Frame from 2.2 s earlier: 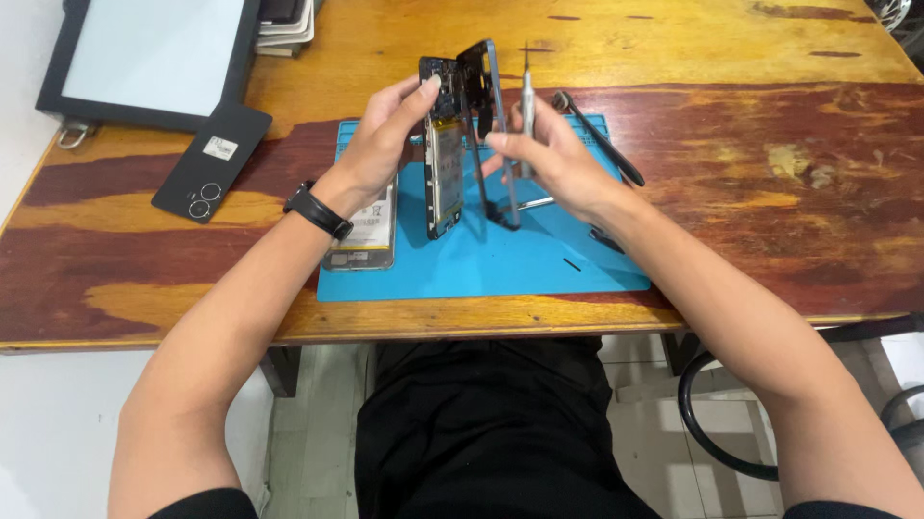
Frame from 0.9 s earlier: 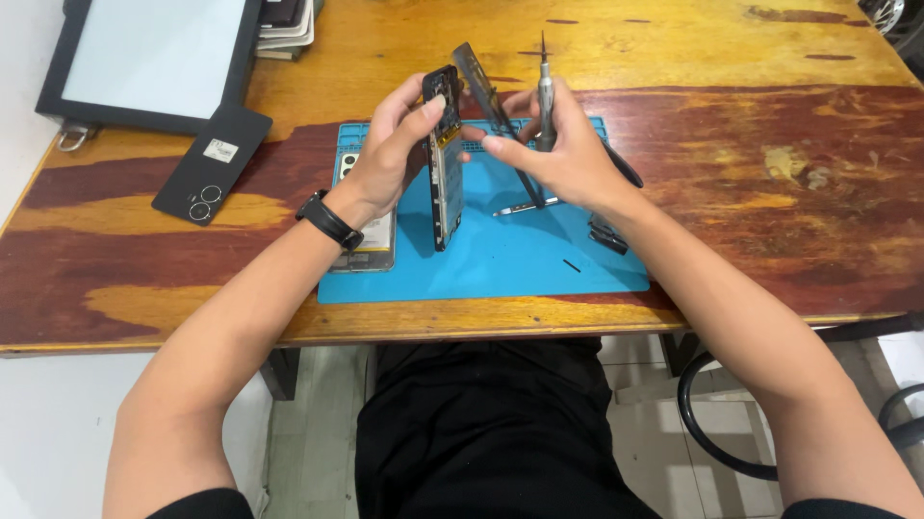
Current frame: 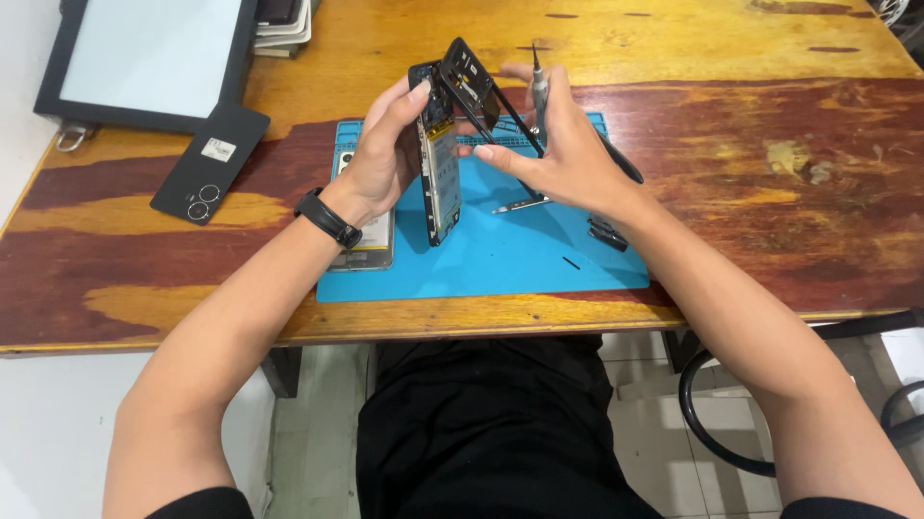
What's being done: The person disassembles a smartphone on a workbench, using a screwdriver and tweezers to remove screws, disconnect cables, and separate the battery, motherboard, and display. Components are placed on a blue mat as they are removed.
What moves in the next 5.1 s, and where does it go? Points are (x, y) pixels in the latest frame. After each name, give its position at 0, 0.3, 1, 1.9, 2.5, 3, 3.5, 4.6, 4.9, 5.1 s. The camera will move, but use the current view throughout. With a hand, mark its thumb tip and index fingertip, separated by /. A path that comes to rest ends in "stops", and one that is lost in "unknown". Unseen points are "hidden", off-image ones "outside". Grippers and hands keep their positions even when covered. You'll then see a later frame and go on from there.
open smartphone chassis with circuit board: (437, 154) (436, 154) (435, 155) (413, 144) (367, 119) (349, 109) (358, 120) (374, 131) (391, 135) (393, 142)
black phone midframe: (494, 118) (485, 120) (484, 128) (474, 114) (533, 77) (601, 104) (595, 109) (602, 119) stops
silver precision screwdriver: (540, 95) (522, 109) (536, 101) (504, 114) (590, 56) (653, 54) (545, 100) (540, 88) (503, 117) (505, 117)
white battery with yellow edges: (445, 173) (443, 175) (443, 175) (419, 163) (375, 136) (360, 125) (369, 136) (383, 148) (397, 153) (397, 160)
small black phone speaker module: hidden hidden hidden hidden (538, 136) (538, 136) (538, 136) (500, 126) (485, 129) (473, 140)
left hand: (420, 87)/(458, 77) (421, 89)/(457, 78) (419, 82)/(456, 77) (396, 62)/(438, 76) (312, 31)/(374, 53) (277, 36)/(345, 45) (294, 38)/(359, 59) (322, 45)/(374, 65) (342, 49)/(399, 73) (342, 48)/(420, 75)
right hand: (482, 156)/(513, 79) (478, 171)/(502, 86) (494, 149)/(507, 97) (505, 162)/(501, 129) (582, 88)/(591, 64) (625, 90)/(654, 76) (545, 159)/(559, 119) (531, 116)/(549, 105) (518, 123)/(512, 110) (507, 133)/(513, 116)

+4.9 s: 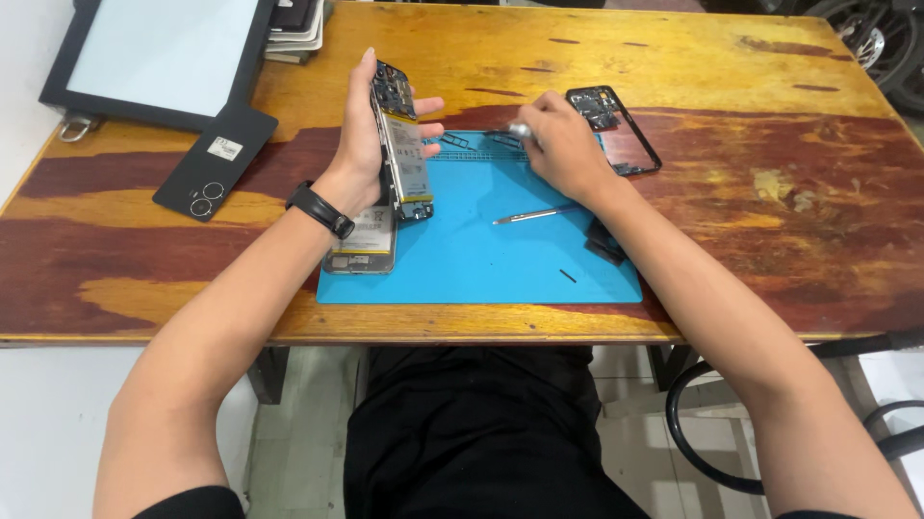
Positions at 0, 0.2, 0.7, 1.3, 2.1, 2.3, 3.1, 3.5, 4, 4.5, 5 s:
open smartphone chassis with circuit board: (403, 141) (405, 148) (418, 158) (423, 166) (450, 166) (452, 166) (447, 168) (446, 170) (433, 204) (435, 216) (434, 217)
silver precision screwdriver: (520, 130) (523, 129) (511, 180) (517, 171) stops
blue and silver tweezers: (540, 213) (540, 213) (540, 213) (527, 222) (555, 81) (542, 91) (553, 89) (504, 147) (524, 174) (523, 194) (507, 195)
white battery with yellow edges: (407, 159) (408, 166) (416, 183) (423, 190) (442, 191) (446, 191) (442, 193) (441, 194) (423, 220) (427, 228) (428, 230)
left hand: (364, 56)/(413, 82) (364, 55)/(435, 85) (384, 69)/(465, 97) (445, 133)/(462, 111) (464, 198)/(501, 154) (454, 189)/(493, 156) (432, 184)/(492, 156) (432, 185)/(494, 154) (438, 198)/(463, 216) (472, 175)/(469, 231) (472, 173)/(467, 232)
right hand: (525, 137)/(520, 124) (515, 146)/(522, 130) (515, 189)/(537, 177) (550, 231)/(541, 213) (570, 99)/(561, 74) (569, 105)/(553, 80) (560, 100)/(587, 56) (518, 157)/(515, 143) (511, 190)/(527, 177) (510, 200)/(528, 193) (510, 198)/(528, 191)

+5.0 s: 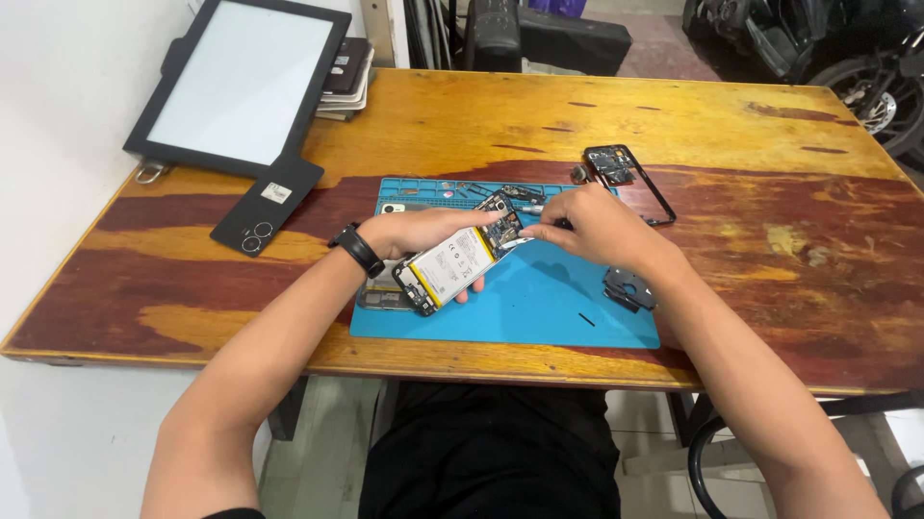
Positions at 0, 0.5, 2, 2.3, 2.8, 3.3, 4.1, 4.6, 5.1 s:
right hand: (529, 238)/(546, 232) (526, 246)/(542, 233) (528, 236)/(533, 228) (532, 238)/(532, 222) (532, 237)/(531, 229) (529, 237)/(528, 228) (529, 226)/(533, 217) (525, 226)/(524, 219) (525, 228)/(520, 219)

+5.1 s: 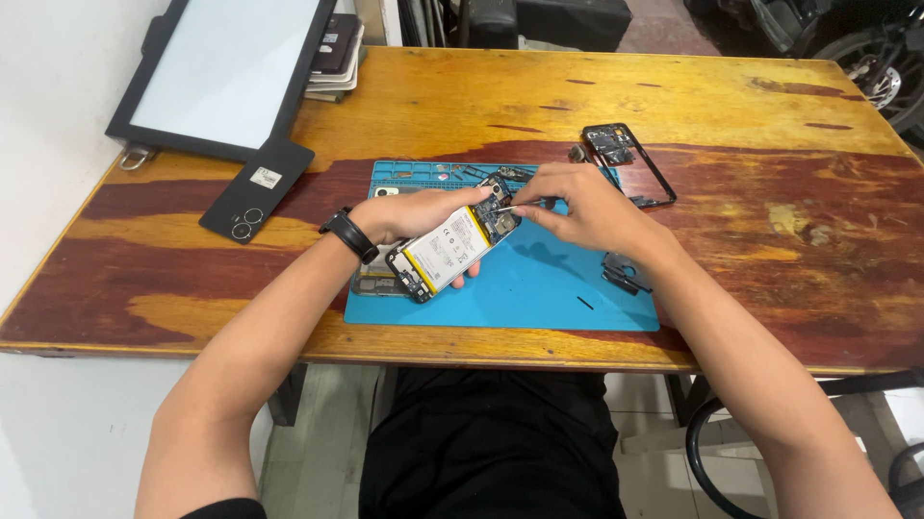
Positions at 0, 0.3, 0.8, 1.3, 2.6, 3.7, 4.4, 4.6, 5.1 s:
open smartphone chassis with circuit board: (453, 238) (452, 236) (451, 239) (450, 236) (457, 237) (475, 196) (472, 188) (463, 183) (463, 182)
blue and silver tweezers: (531, 206) (530, 200) (520, 232) (517, 245) (623, 159) (512, 207) (506, 195) (496, 193) (502, 235)
white battery with yellow edges: (446, 248) (445, 247) (445, 246) (449, 247) (586, 199) stops
left hand: (485, 188)/(484, 252) (487, 182)/(484, 250) (475, 161)/(486, 241) (468, 165)/(481, 237) (476, 163)/(488, 244) (462, 138)/(504, 166) (447, 131)/(515, 166) (446, 123)/(505, 161) (474, 153)/(497, 161)
right hand: (521, 214)/(516, 204) (516, 223)/(519, 200) (502, 244)/(494, 227) (517, 254)/(511, 240) (618, 176)/(623, 162) (493, 213)/(489, 204) (498, 208)/(505, 212) (505, 197)/(502, 200) (487, 252)/(481, 231)

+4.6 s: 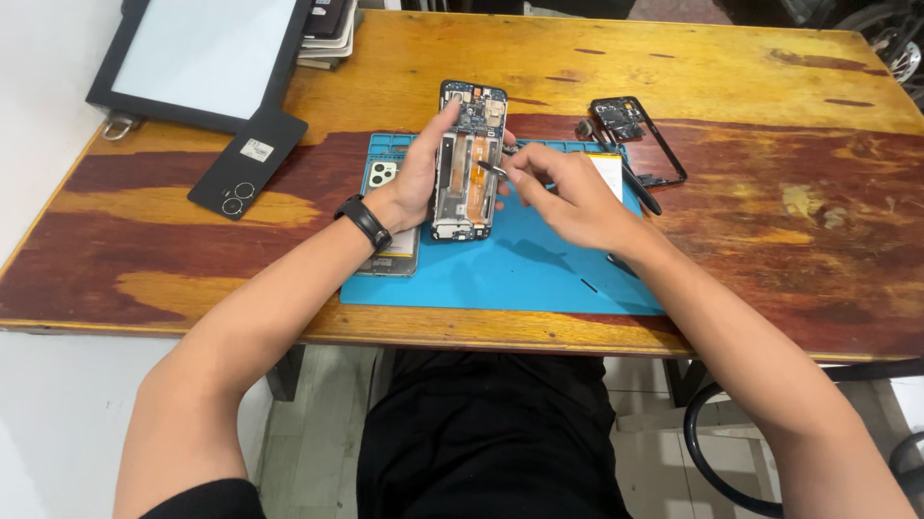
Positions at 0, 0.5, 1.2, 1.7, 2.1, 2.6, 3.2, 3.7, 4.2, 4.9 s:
open smartphone chassis with circuit board: (469, 161) (469, 161) (474, 162) (451, 148) stops
blue and silver tweezers: (504, 173) (509, 217) (497, 211) (483, 218) (485, 218) (484, 217) (495, 214) stops
left hand: (452, 97)/(514, 138) (481, 129)/(505, 139) (487, 119)/(507, 144) (469, 115)/(485, 130) (471, 114)/(472, 149) (466, 109)/(472, 146) (467, 111)/(470, 143) (475, 114)/(461, 136) (465, 110)/(458, 132) (465, 106)/(455, 140)
right hand: (513, 177)/(509, 180) (493, 234)/(487, 213) (479, 222)/(486, 228) (481, 219)/(491, 220) (481, 220)/(491, 221) (484, 221)/(493, 219) (488, 222)/(502, 214) (495, 218)/(509, 209) stops

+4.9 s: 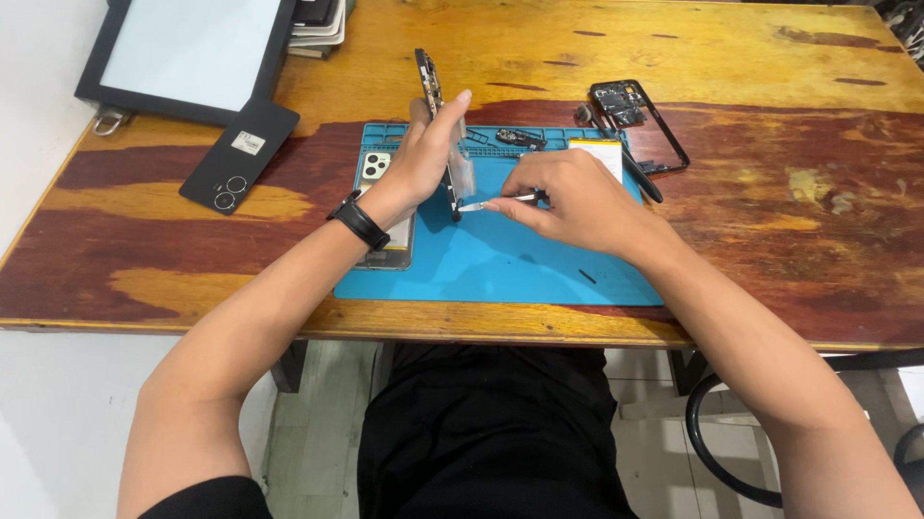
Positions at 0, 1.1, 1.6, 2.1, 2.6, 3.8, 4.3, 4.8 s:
open smartphone chassis with circuit board: (440, 136) (440, 136) (436, 132) (438, 127) (456, 141) (446, 147) (422, 130) (418, 120)
blue and silver tweezers: (500, 202) (494, 207) (488, 203) (482, 191) (465, 220) (471, 215) (473, 210) (496, 158)
left hand: (460, 93)/(451, 127) (468, 96)/(447, 123) (463, 91)/(441, 116) (444, 78)/(472, 113) (454, 88)/(502, 122) (441, 89)/(468, 133) (409, 73)/(437, 123) (390, 62)/(435, 87)
right hand: (492, 211)/(510, 202) (484, 217)/(511, 203) (483, 208)/(525, 203) (488, 205)/(500, 191) (464, 235)/(467, 211) (480, 224)/(486, 215) (478, 219)/(498, 219) (493, 167)/(511, 171)

